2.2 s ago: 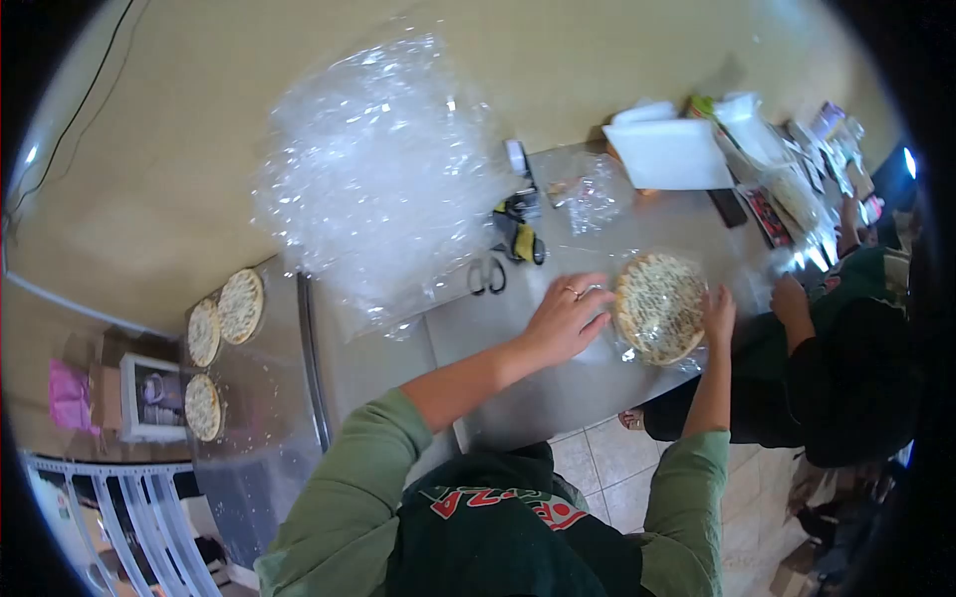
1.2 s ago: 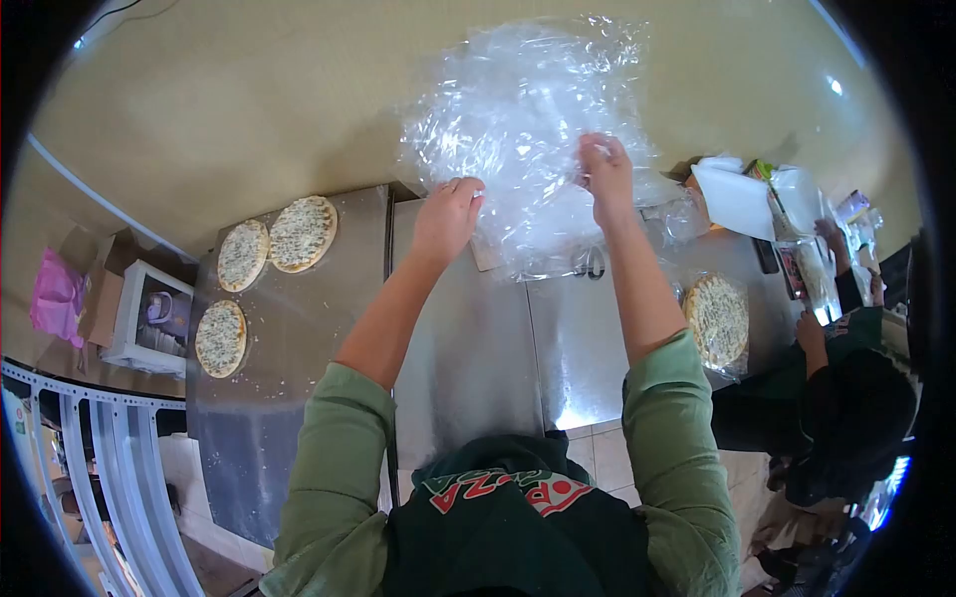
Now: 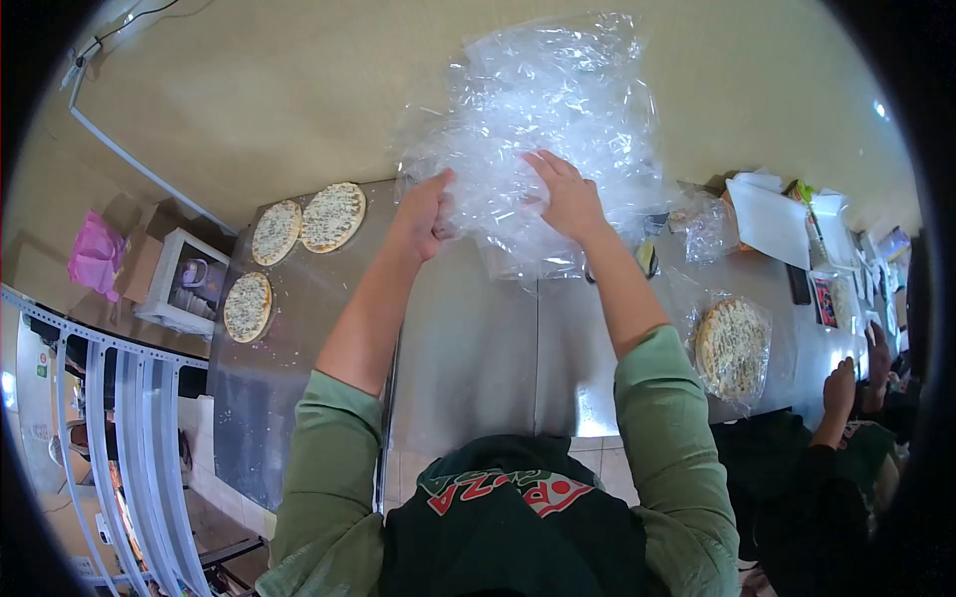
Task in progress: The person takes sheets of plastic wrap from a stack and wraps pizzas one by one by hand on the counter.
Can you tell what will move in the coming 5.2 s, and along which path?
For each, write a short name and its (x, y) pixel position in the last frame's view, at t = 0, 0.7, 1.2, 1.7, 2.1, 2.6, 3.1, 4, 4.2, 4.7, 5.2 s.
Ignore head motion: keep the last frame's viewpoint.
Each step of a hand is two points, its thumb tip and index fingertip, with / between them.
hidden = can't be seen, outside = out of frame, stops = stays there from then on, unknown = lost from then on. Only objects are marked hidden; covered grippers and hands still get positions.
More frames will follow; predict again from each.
clear plastic wrap sheet: (466, 201) (489, 137) (480, 330) (470, 356) (484, 397) (489, 355) (465, 355) (510, 356) (507, 377) (526, 388) (542, 382)
left hand: (457, 173)/(461, 182) (478, 145)/(467, 144) (431, 350)/(452, 322) (377, 357)/(415, 338) (464, 373)/(466, 360) (392, 336)/(389, 330) (402, 385)/(387, 369) (459, 356)/(465, 385) (415, 358)/(426, 388) (403, 356)/(392, 352) (473, 379)/(450, 335)
right hand: (537, 201)/(527, 159) (481, 210)/(483, 162) (517, 189)/(535, 158) (534, 297)/(538, 263) (523, 395)/(518, 364) (522, 400)/(533, 361) (476, 363)/(471, 353) (563, 376)/(558, 374) (590, 372)/(587, 377) (655, 356)/(664, 344) (624, 357)/(639, 331)

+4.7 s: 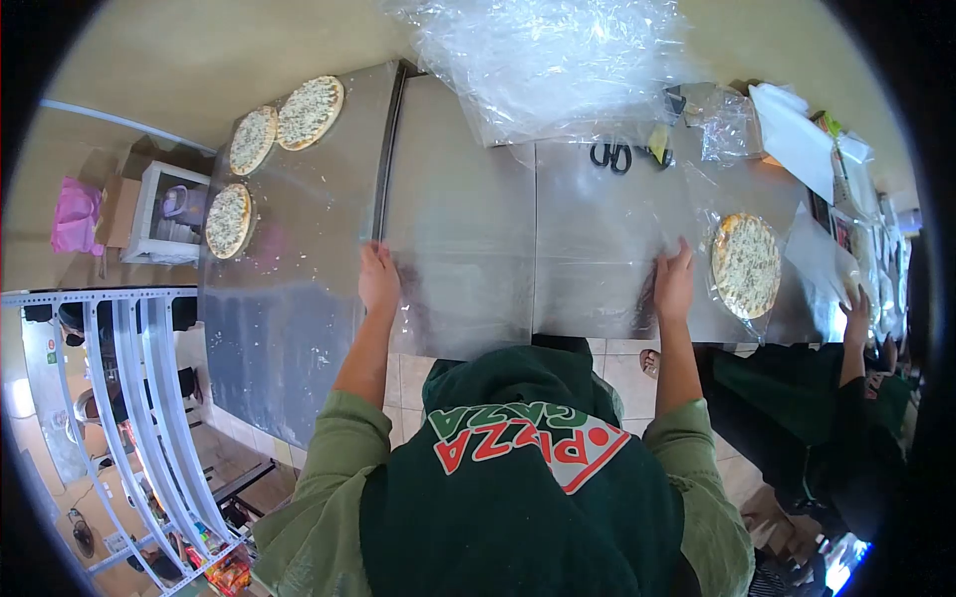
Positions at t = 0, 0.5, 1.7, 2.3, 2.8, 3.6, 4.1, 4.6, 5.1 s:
round cheese pizza: (229, 221) (229, 221) (225, 217) (317, 249) (568, 260) (550, 265) stops
clear plastic wrap sheet: (526, 284) (543, 277) (543, 277) (543, 277) (543, 277) (523, 277) (512, 266) (562, 271) (574, 272)
left hand: (385, 247)/(374, 243) (463, 269)/(436, 221) (211, 271)/(228, 237) (294, 253)/(312, 232) (543, 228)/(575, 230) (422, 215)/(415, 204) (385, 192)/(383, 177) (544, 275)/(545, 223) (638, 287)/(669, 238)
right hand: (669, 254)/(679, 242) (634, 252)/(652, 225) (645, 293)/(648, 261) (643, 285)/(650, 268) (650, 287)/(654, 270) (406, 336)/(401, 312) (520, 301)/(519, 296) (600, 319)/(596, 321) (667, 299)/(671, 303)

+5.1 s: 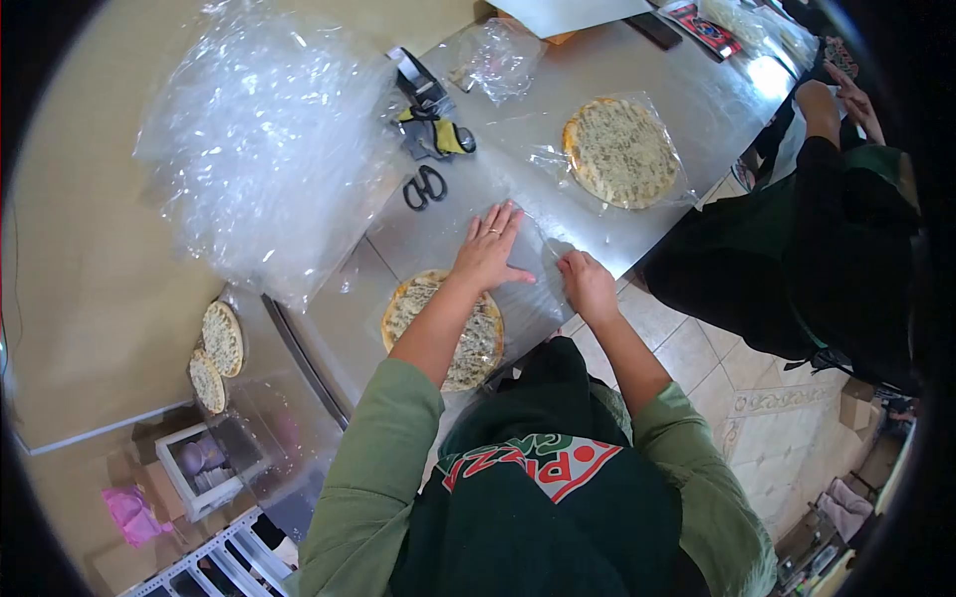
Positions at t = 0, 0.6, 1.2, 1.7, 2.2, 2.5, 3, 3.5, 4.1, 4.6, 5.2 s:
round cheese pizza: (442, 330) (442, 330) (442, 330) (442, 330) (439, 337) (447, 330) (613, 148) stops
clear plastic wrap sheet: (485, 298) (491, 296) (454, 321) (439, 326) (439, 336) (447, 329) (613, 148) stops
crumpled piece of clear plastic: (499, 60) (499, 60) (499, 60) (499, 60) (499, 60) (499, 60) (499, 60) (499, 60) (513, 198) (447, 346) (495, 274)
left hand: (530, 278)/(519, 212) (490, 268)/(450, 207) (404, 318)/(381, 291) (486, 382)/(495, 354) (392, 373)/(381, 364) (382, 347)/(405, 349) (527, 152)/(548, 159) (525, 244)/(522, 228) (442, 335)/(433, 299) (399, 361)/(430, 338) (413, 355)/(389, 321)
right hand: (562, 264)/(570, 263) (574, 251)/(581, 254) (467, 384)/(447, 362) (471, 391)/(452, 374) (478, 304)/(481, 281) (466, 312)/(470, 283) (646, 141)/(641, 124) (505, 107)/(497, 84) (562, 192)/(578, 183) (507, 383)/(553, 254) (531, 265)/(535, 225)

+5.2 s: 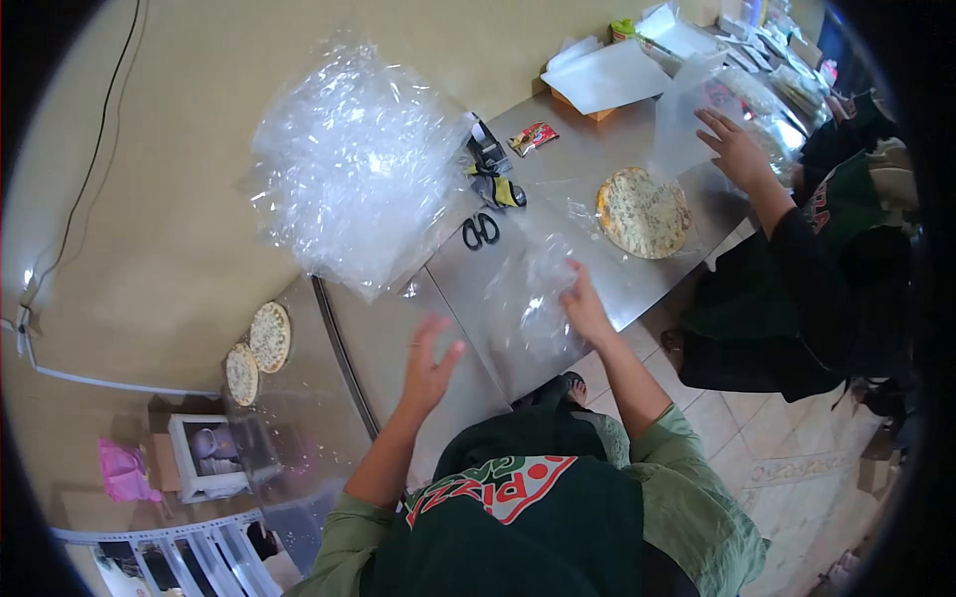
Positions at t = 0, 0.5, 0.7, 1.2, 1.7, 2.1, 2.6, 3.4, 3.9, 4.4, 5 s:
clear plastic wrap sheet: hidden hidden hidden hidden hidden hidden hidden (384, 245) (357, 291) (381, 370) (479, 382)
crumpled piece of clear plastic: (533, 298) (495, 151) (463, 156) (465, 153) (468, 151) (468, 151) hidden hidden hidden hidden hidden
black-handled scissors: (480, 230) (480, 230) (480, 230) (480, 230) (475, 231) (522, 267) (458, 177) hidden hidden hidden hidden
left hand: (459, 348)/(443, 320) (403, 275)/(371, 240) (381, 282)/(363, 260) (359, 260)/(355, 252) (361, 256)/(354, 246) (364, 256)/(354, 246) (376, 260)/(346, 235) (362, 264)/(355, 247) (320, 332)/(315, 327) (258, 430)/(266, 403) (348, 372)/(383, 356)
right hand: (564, 295)/(569, 262) (514, 176)/(519, 149) (466, 172)/(462, 147) (438, 201)/(439, 195) (476, 250)/(477, 239) (544, 282)/(547, 274) (454, 193)/(456, 186) (387, 293)/(369, 271) (352, 228)/(342, 209) (361, 213)/(355, 202) (420, 358)/(416, 355)

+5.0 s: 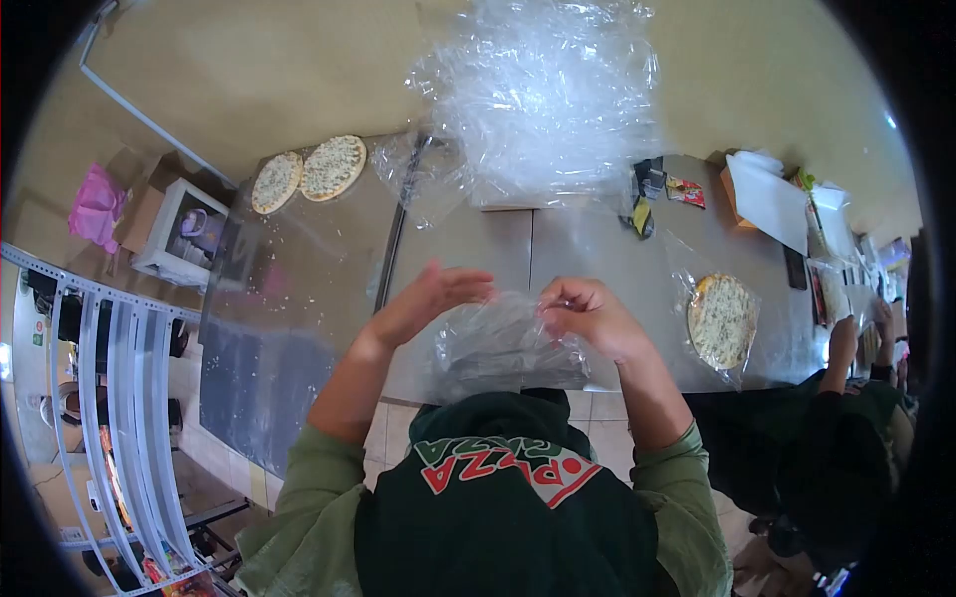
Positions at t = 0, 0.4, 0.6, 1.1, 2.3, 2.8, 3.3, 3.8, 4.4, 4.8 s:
round cheese pizza: (333, 167) (333, 167) (333, 167) (333, 167) (333, 167) (333, 167) (333, 167) (333, 167) (335, 163) (339, 197)
clear plastic wrap sheet: (505, 346) (498, 327) (451, 303) (434, 314) (514, 326) (528, 345) (532, 333) stops
left hand: (455, 271)/(491, 279) (412, 285)/(419, 301) (372, 324)/(378, 332) (439, 340)/(427, 326) (408, 284)/(412, 305) (509, 331)/(511, 302) (494, 363)/(496, 304) (375, 234)/(364, 229) (287, 200)/(320, 184) (314, 203)/(331, 187)
right hand: (546, 313)/(540, 307) (588, 312)/(593, 309) (552, 338)/(529, 342) (441, 322)/(440, 320) (624, 311)/(618, 314) (651, 317)/(653, 316) (606, 362)/(613, 309) (615, 341)/(627, 301) stops

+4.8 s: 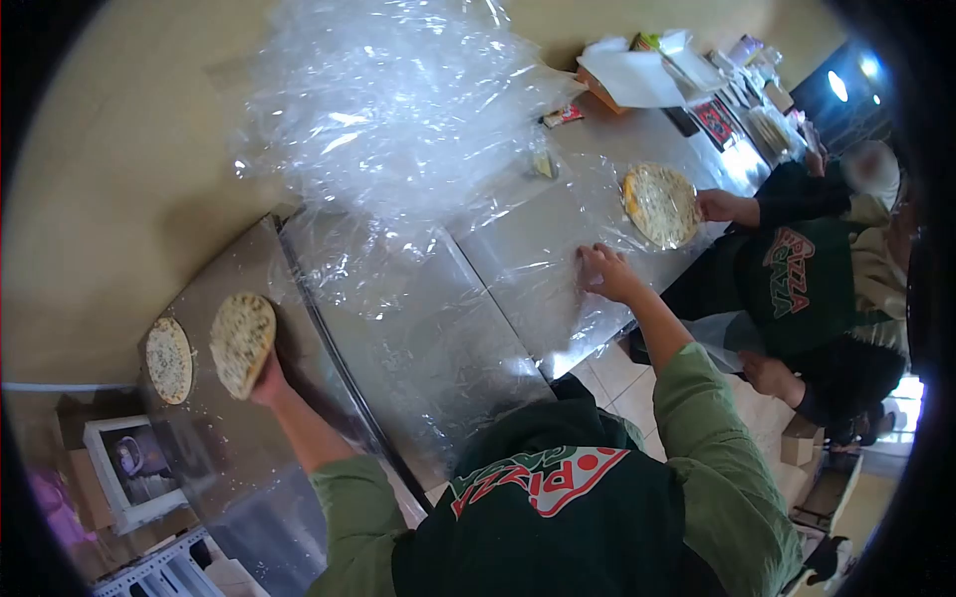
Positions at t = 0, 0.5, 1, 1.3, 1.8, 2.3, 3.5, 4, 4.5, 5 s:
round cheese pizza: (242, 343) (460, 374) (562, 318) (535, 332) (535, 332) (535, 332) (535, 332) (535, 332) (535, 332) (516, 334)
clear plastic wrap sheet: (500, 328) (500, 328) (500, 328) (500, 328) (493, 340) (518, 323) (525, 317) (510, 328) (512, 323) (496, 328)
left hand: (224, 368)/(225, 338) (419, 378)/(443, 346) (517, 315)/(538, 302) (407, 343)/(404, 341) (370, 359)/(365, 364) (497, 371)/(484, 344) (602, 295)/(599, 226) (497, 347)/(482, 311) (499, 335)/(481, 301) (466, 349)/(441, 346)
right hand: (589, 291)/(581, 249) (595, 291)/(594, 248) (606, 282)/(606, 255) (571, 319)/(562, 303) (434, 458)/(430, 450) (584, 358)/(583, 357) (632, 298)/(626, 300) (557, 369)/(546, 345) (539, 381)/(529, 364) (545, 314)/(538, 295)

